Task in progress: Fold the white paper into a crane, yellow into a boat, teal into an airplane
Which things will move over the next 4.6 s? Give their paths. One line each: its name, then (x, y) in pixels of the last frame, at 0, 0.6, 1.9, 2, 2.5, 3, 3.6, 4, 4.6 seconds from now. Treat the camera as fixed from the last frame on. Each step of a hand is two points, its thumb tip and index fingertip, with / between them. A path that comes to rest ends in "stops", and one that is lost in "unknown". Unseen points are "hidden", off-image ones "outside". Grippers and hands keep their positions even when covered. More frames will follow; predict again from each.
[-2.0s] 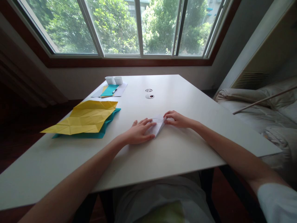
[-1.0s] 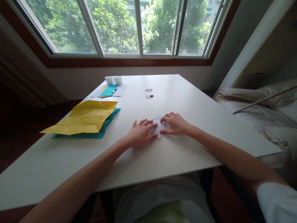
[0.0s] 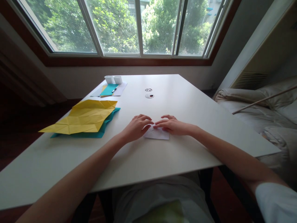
white origami paper: (157, 132) (164, 133) (162, 130) (163, 130) (164, 132) (164, 131) (162, 130) (161, 130) (159, 127)
left hand: (151, 126)/(155, 126) (156, 137)/(162, 136) (155, 135)/(162, 131) (155, 135)/(162, 131) (153, 135)/(165, 131) (152, 135)/(165, 132) (151, 136)/(163, 131) (153, 137)/(162, 130) (155, 132)/(157, 134)
right hand: (163, 129)/(154, 128) (164, 123)/(164, 120) (167, 130)/(163, 126) (167, 130)/(163, 127) (168, 131)/(165, 127) (161, 120)/(162, 118) (161, 115)/(159, 110) (169, 134)/(164, 130) (167, 133)/(163, 131)

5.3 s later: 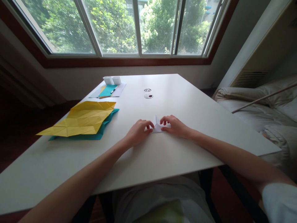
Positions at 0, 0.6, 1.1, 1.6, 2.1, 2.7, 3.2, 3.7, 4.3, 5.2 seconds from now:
left hand: (152, 129)/(154, 128) (154, 137)/(156, 136) (150, 138)/(157, 134) (150, 141)/(155, 134) (149, 129)/(155, 128) (147, 129)/(153, 127) (153, 133)/(152, 137) (145, 127)/(154, 123) (145, 130)/(150, 127) (146, 130)/(149, 131)
right hand: (162, 128)/(160, 125) (159, 131)/(159, 129) (161, 130)/(156, 127) (163, 130)/(156, 127) (163, 127)/(158, 125) (172, 125)/(164, 131) (168, 125)/(164, 127) (166, 135)/(162, 127) (171, 134)/(165, 140) (169, 132)/(165, 127)

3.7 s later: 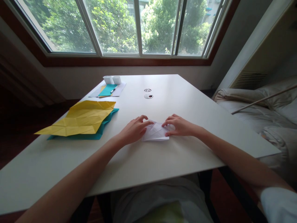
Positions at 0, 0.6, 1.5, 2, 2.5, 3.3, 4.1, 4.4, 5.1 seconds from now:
white origami paper: (156, 133) (157, 132) (158, 128) (157, 128) (158, 129) (157, 129) (156, 124) stops
left hand: (145, 128)/(154, 124) (145, 131)/(150, 127) (146, 131)/(148, 131) (146, 128)/(146, 130) (148, 129)/(148, 125) (149, 124)/(150, 125) (146, 122)/(148, 123) (147, 122)/(148, 123) (149, 123)/(149, 125)
right hand: (166, 136)/(162, 128) (172, 135)/(166, 141) (169, 133)/(165, 128) (168, 136)/(163, 127) (165, 123)/(164, 124) (163, 122)/(165, 125) (167, 120)/(165, 121) (167, 121)/(166, 122) (164, 122)/(164, 116)

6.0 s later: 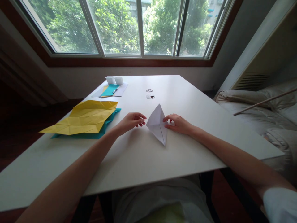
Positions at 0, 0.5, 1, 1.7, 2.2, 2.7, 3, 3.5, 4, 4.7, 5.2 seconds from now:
white origami paper: (158, 125) (159, 125) (159, 126) (161, 131) (162, 137) (162, 139) (163, 139) (164, 132) (157, 125) stops
left hand: (146, 121)/(146, 120) (154, 123)/(153, 121) (153, 124)/(154, 122) (155, 128)/(157, 124) (156, 135)/(159, 128) (157, 140)/(159, 121) (157, 140)/(158, 120) (157, 127)/(160, 120) (158, 131)/(156, 121) (157, 129)/(157, 119) unknown
right hand: (166, 126)/(164, 123) (166, 126)/(164, 123) (166, 126)/(161, 119) (166, 129)/(161, 125) (167, 138)/(161, 128) (169, 142)/(158, 121) (169, 141)/(159, 120) (167, 126)/(160, 118) (165, 131)/(157, 128) (165, 139)/(155, 129) (172, 140)/(164, 136)

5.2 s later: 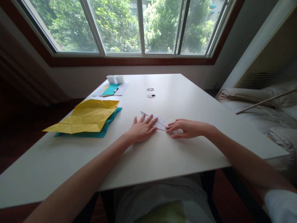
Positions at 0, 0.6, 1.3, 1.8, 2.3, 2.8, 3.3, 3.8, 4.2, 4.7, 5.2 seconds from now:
white origami paper: (160, 125) (159, 127) (161, 127) (160, 128) (159, 128) (158, 114) (160, 116) (161, 123) (162, 127) stops
right hand: (174, 138)/(166, 134) (170, 131)/(162, 128) (166, 125)/(167, 121) (167, 123)/(166, 121) (165, 120)/(163, 119) (165, 118)/(164, 110) (166, 119)/(162, 116) (166, 122)/(166, 111) (166, 124)/(160, 122) (170, 122)/(163, 123) (176, 124)/(167, 128)

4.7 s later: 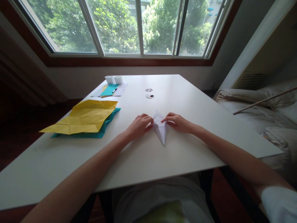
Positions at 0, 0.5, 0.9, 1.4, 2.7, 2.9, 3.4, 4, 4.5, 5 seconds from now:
left hand: (152, 125)/(154, 125) (143, 126)/(149, 129) (147, 131)/(156, 130) (152, 136)/(157, 130) (148, 128)/(154, 126) (148, 129)/(154, 124) (148, 126)/(153, 122) (150, 123)/(151, 126) stops
right hand: (167, 122)/(160, 123) (173, 124)/(165, 128) (169, 130)/(162, 128) (169, 136)/(162, 128) (167, 129)/(161, 120) (168, 127)/(161, 122) (167, 123)/(162, 121) (165, 122)/(166, 124) (172, 120)/(169, 121) (172, 122)/(169, 124)

